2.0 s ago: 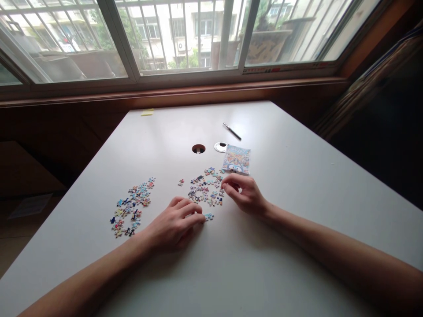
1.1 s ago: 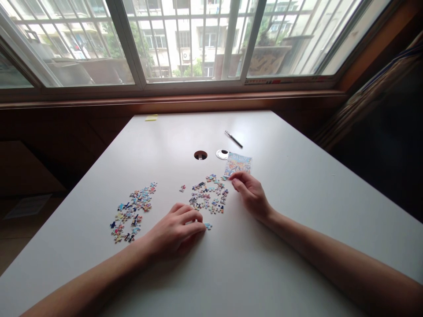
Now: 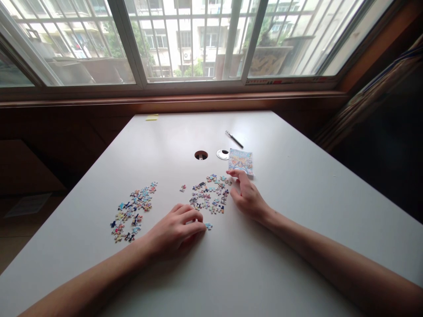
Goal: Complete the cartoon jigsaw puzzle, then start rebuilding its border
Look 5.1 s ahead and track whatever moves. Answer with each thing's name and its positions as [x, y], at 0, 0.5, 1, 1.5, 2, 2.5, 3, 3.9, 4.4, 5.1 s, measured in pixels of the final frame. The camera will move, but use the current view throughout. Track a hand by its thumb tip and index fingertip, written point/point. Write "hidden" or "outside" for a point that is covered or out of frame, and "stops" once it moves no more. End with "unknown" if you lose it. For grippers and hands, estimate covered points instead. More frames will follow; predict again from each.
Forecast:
light blue edge puzzle piece: hidden hidden hidden hidden hidden hidden [218, 195] [210, 224] stops
right hand: [234, 190]/[229, 175] [228, 194]/[221, 179] [228, 194]/[219, 181] [226, 196]/[217, 188] [222, 194]/[214, 192] [223, 193]/[220, 193] [222, 197]/[217, 196] [215, 227]/[214, 230] [225, 212]/[234, 213] [228, 191]/[224, 192]

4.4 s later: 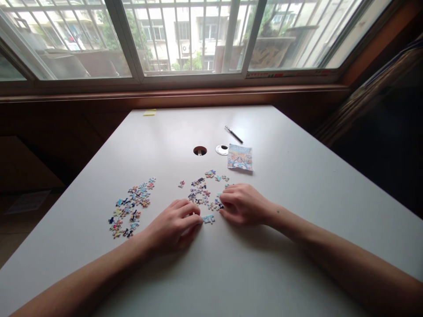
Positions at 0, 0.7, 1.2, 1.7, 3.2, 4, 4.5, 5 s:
light blue edge puzzle piece: hidden hidden [212, 186] [212, 186] [214, 215] stops
right hand: [224, 207]/[234, 209] [228, 186]/[223, 187] [224, 194]/[218, 194] [222, 193]/[213, 191] [219, 217]/[216, 219] [220, 217]/[218, 220] stops

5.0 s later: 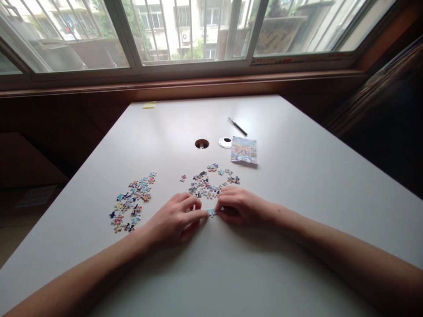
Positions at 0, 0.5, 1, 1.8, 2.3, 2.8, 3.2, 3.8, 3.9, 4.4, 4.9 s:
light blue edge puzzle piece: hidden [221, 172] [221, 173] [224, 178] [223, 199] [224, 210] stops
right hand: [222, 211]/[222, 216] [234, 175]/[232, 174] [227, 179]/[221, 176] [226, 180]/[223, 180] [226, 199]/[221, 198] [230, 209]/[228, 210] [230, 209]/[227, 211] stops

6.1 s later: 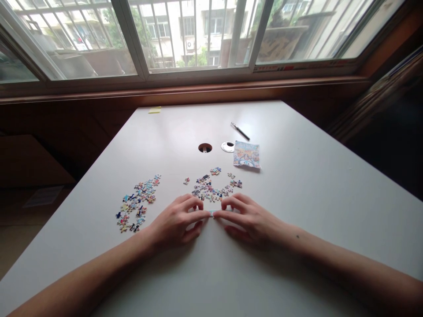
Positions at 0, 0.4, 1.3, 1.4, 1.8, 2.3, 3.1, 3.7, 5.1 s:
left hand: [199, 221]/[212, 216] [198, 219]/[207, 219] [198, 219]/[212, 215] [199, 219]/[213, 216] [199, 218]/[211, 217] [198, 217]/[204, 219] [200, 217]/[209, 220] [184, 198]/[190, 200] [196, 210]/[206, 196]
right hand: [229, 226]/[216, 216] [234, 216]/[227, 215] [234, 216]/[223, 214] [233, 219]/[220, 214] [233, 223]/[219, 213] [235, 218]/[223, 216] [233, 219]/[220, 215] [239, 209]/[241, 208] [238, 210]/[232, 204]

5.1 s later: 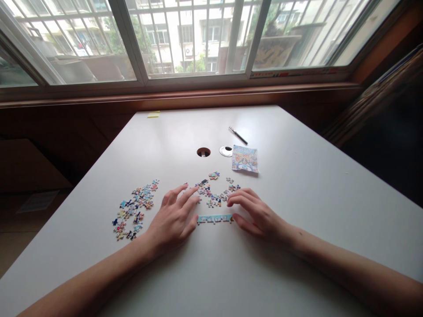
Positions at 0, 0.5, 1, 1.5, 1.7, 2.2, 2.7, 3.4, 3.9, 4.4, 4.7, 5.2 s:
left hand: [195, 216]/[205, 202] [200, 221]/[206, 198] [199, 213]/[199, 188] [205, 210]/[202, 185] [203, 204]/[200, 182] [204, 205]/[202, 183] [205, 205]/[198, 181] [202, 203]/[200, 182] [203, 205]/[199, 184] [194, 198]/[195, 183] [181, 197]/[185, 192] [180, 199]/[185, 196]
right hand: [238, 215]/[231, 210] [235, 221]/[225, 211] [233, 218]/[226, 208] [234, 217]/[227, 208] [233, 217]/[227, 208] [236, 209]/[231, 199] [240, 201]/[236, 191] [247, 195]/[243, 188] [245, 196]/[241, 188] [245, 197]/[240, 188] [245, 197]/[246, 187] [247, 200]/[245, 196]

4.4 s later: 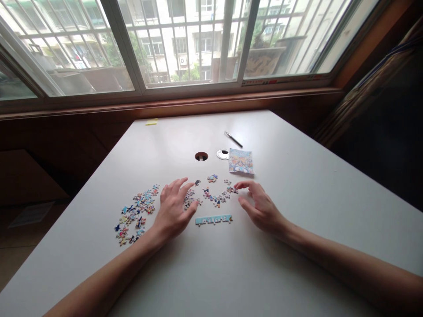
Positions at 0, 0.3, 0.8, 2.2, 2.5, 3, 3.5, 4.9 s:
left hand: [194, 201]/[194, 186] [182, 200]/[186, 195] [180, 202]/[185, 199] [178, 207]/[185, 197] [183, 207]/[188, 202] [183, 208]/[187, 206] [183, 208]/[187, 206] [210, 197]/[211, 199]
right hand: [242, 198]/[237, 189] [242, 198]/[243, 188] [244, 200]/[242, 197] [243, 203]/[237, 197] [243, 202]/[236, 197] [242, 203]/[236, 197] [242, 203]/[236, 197] [235, 209]/[227, 203]

